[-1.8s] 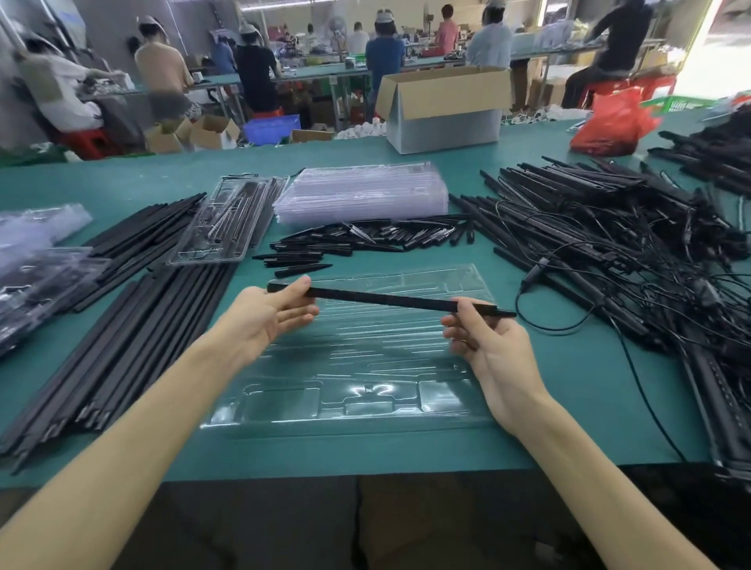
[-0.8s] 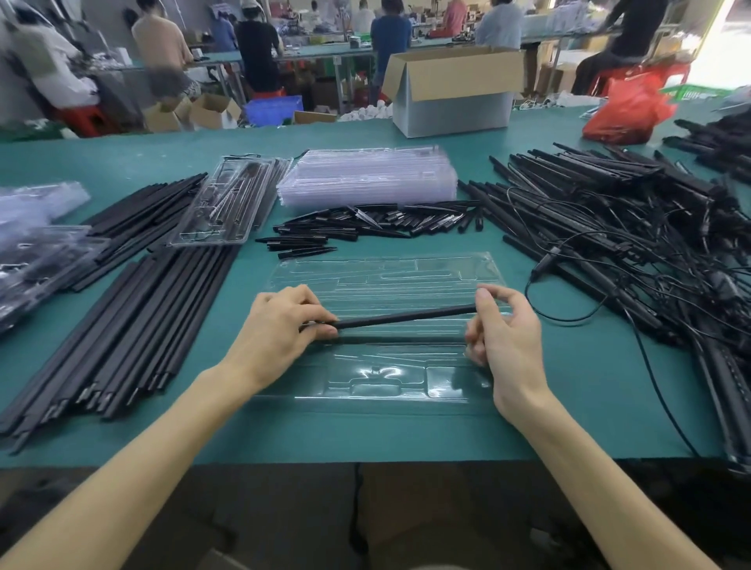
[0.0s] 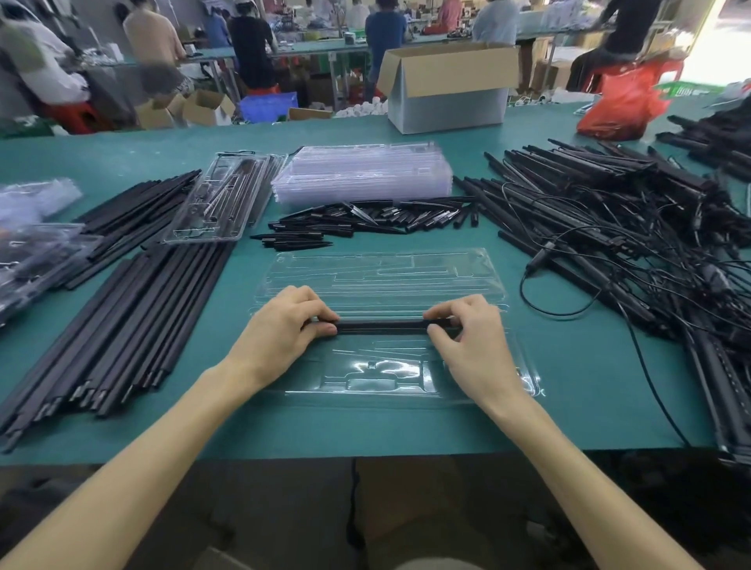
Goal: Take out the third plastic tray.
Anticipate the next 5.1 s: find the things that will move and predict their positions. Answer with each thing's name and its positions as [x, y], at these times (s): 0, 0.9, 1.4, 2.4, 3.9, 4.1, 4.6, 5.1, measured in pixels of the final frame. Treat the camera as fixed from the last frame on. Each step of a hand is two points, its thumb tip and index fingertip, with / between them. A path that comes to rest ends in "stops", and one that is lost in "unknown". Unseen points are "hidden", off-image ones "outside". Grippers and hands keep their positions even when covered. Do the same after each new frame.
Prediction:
long black strip: [385, 326] [385, 317] [385, 317] [353, 318] [373, 303] stops
black light bar assembly with cable: hidden hidden hidden hidden [593, 219] [584, 213] [561, 186] [557, 183]
left hand: [334, 327]/[337, 320] [335, 316]/[336, 314] [338, 313]/[348, 310] [428, 271]/[431, 260] [436, 261]/[440, 254] stops
right hand: [433, 322]/[425, 315] [435, 324]/[429, 307] [434, 352]/[417, 323] [434, 328]/[422, 332] [629, 244]/[624, 237] [600, 240]/[605, 227] [571, 200]/[579, 172] [576, 210]/[582, 178]

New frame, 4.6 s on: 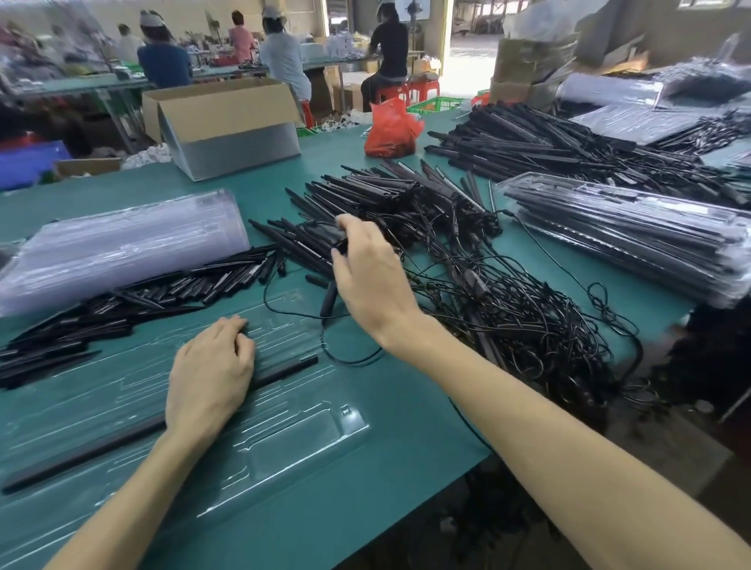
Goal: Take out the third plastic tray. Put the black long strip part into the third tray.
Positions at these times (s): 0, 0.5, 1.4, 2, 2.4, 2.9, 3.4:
black light bar assembly with cable: [329, 233] [322, 232] [315, 255] [315, 255] [322, 257] [317, 219] [243, 259]
right hand: [338, 247]/[338, 217] [346, 256]/[341, 224] [334, 305]/[353, 291] [436, 218]/[437, 220] [359, 299]/[376, 276] [342, 199]/[363, 220] [282, 253]/[283, 251]

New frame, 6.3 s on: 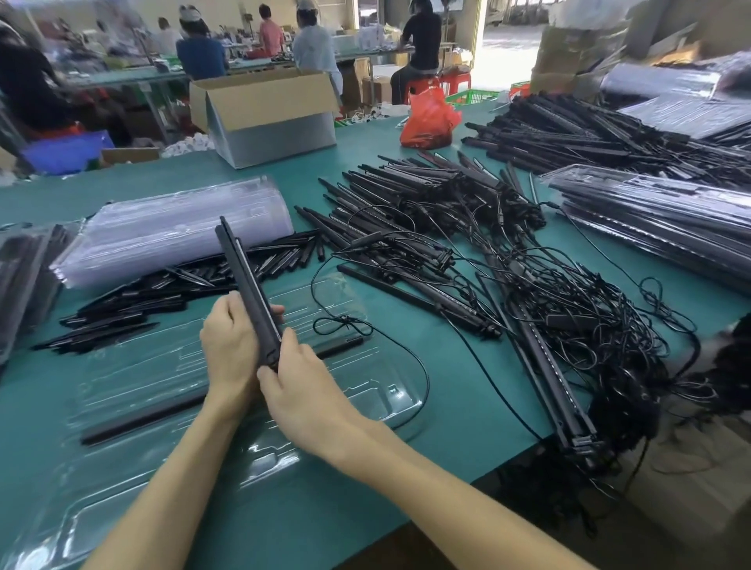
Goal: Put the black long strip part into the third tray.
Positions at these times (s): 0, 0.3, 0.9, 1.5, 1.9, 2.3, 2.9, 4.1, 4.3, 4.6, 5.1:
black light bar assembly with cable: [249, 290] [267, 302] [295, 295] [323, 283] [336, 271] [330, 257] [375, 231] [406, 245] [414, 249] stops
black light bar assembly with cable: hidden hidden hidden hidden hidden hidden hidden [362, 96] [300, 149] [282, 271] [223, 277]
right hand: [262, 365]/[278, 338] [272, 383]/[289, 342] [355, 333]/[351, 301] [385, 309]/[382, 312] [339, 296]/[337, 314] [374, 272]/[358, 277] [402, 203]/[423, 207] [373, 143]/[368, 146] [321, 214]/[315, 228] [312, 326]/[312, 325] [502, 378]/[480, 349]

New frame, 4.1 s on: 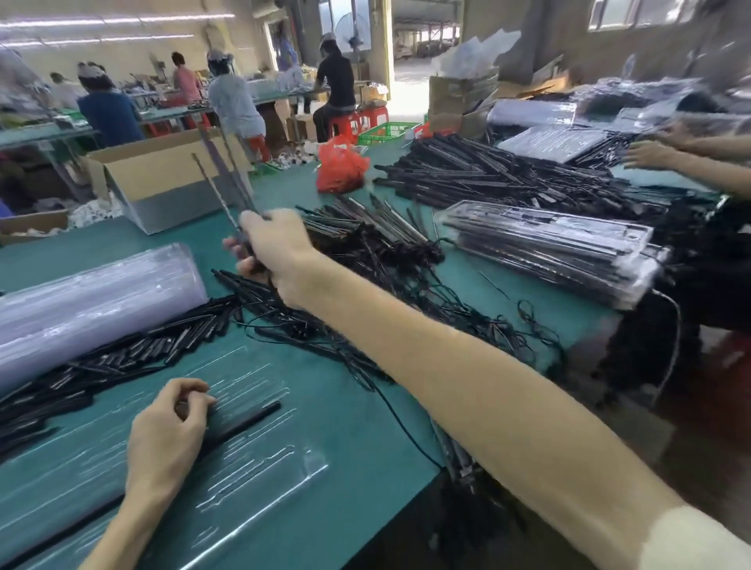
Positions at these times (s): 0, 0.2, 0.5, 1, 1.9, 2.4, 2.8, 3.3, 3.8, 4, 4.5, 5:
black light bar assembly with cable: [232, 194] [176, 252] [178, 363] [107, 388] [263, 393] [279, 411] [254, 387] [271, 389] [281, 391] [308, 401] [297, 389] [252, 376]
left hand: [199, 394]/[208, 388] [196, 394]/[209, 383] [201, 371]/[236, 381] [130, 363]/[151, 375] [285, 379]/[313, 388] [324, 462]/[330, 433] [303, 419]/[295, 389] [311, 406]/[316, 402] [323, 410]/[326, 406] [337, 420]/[336, 424] [338, 409]/[333, 409] [302, 389]/[300, 386]
right hand: [253, 231]/[246, 236] [206, 306]/[205, 318] [214, 411]/[216, 407] [400, 422]/[379, 398] [298, 397]/[288, 371] [344, 432]/[327, 381] [375, 412]/[387, 433] [330, 383]/[331, 385] [386, 429]/[384, 424] [389, 436]/[393, 430] [382, 496]/[393, 491] [408, 412]/[414, 405]

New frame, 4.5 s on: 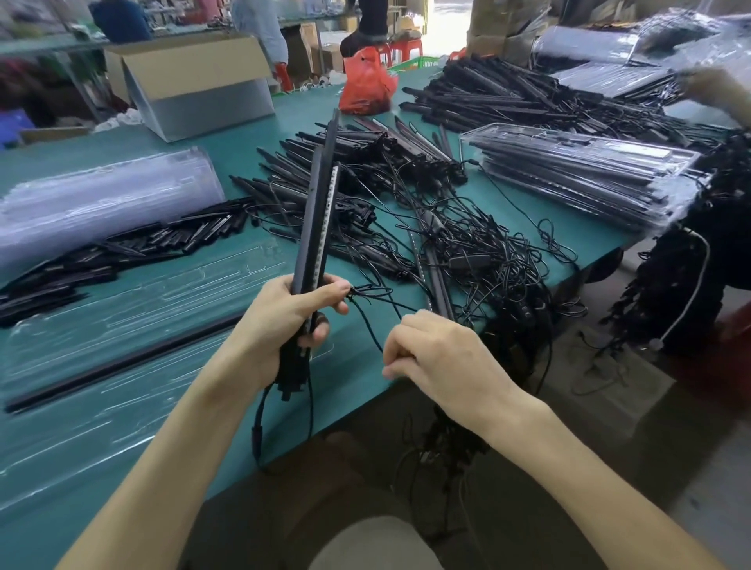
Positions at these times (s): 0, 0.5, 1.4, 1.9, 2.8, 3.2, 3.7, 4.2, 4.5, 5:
black light bar assembly with cable: [310, 261] [267, 242] [325, 258] [379, 236] [285, 230] [342, 242] [325, 224] [309, 236] [279, 211] [287, 222]
left hand: [348, 284]/[343, 289] [315, 258]/[312, 261] [377, 292]/[353, 294] [430, 288]/[400, 283] [344, 233]/[333, 237] [394, 251]/[386, 250] [387, 247]/[378, 244] [371, 247]/[356, 245] [349, 221]/[334, 220] [348, 235]/[331, 232]
right hand: [384, 365]/[394, 361] [416, 296]/[422, 294] [431, 254]/[433, 271] [398, 161]/[394, 187] [417, 266]/[407, 273] [399, 262]/[392, 265] [404, 268]/[397, 275] [426, 278]/[432, 291] [431, 311]/[432, 293] [404, 196]/[398, 185]

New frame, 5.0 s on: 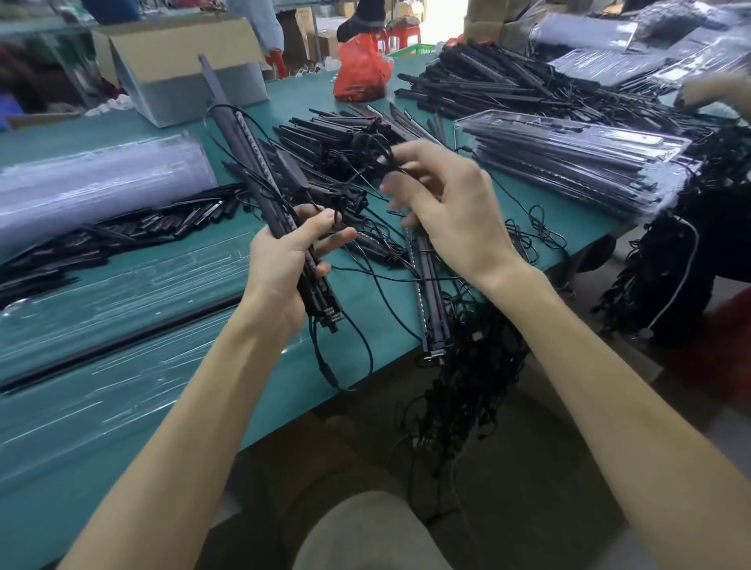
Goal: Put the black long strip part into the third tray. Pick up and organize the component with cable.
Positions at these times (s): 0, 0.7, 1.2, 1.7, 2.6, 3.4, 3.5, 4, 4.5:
black light bar assembly with cable: [273, 203] [192, 205] [94, 222] [138, 239] [146, 195] [170, 327] [169, 329] [159, 342] [165, 346]
left hand: [335, 217]/[318, 214] [248, 207]/[253, 203] [150, 256]/[153, 255] [138, 316]/[117, 317] [93, 280]/[62, 247] [114, 368]/[131, 329] [106, 367]/[126, 327] [96, 375]/[116, 324] [142, 378]/[129, 324]
right hand: [389, 177]/[384, 166] [291, 200]/[291, 181] [180, 292]/[186, 287] [161, 324]/[180, 309] [265, 231]/[260, 215] [269, 249]/[244, 245] [268, 254]/[244, 248] [203, 333]/[206, 311] [240, 327]/[223, 321]

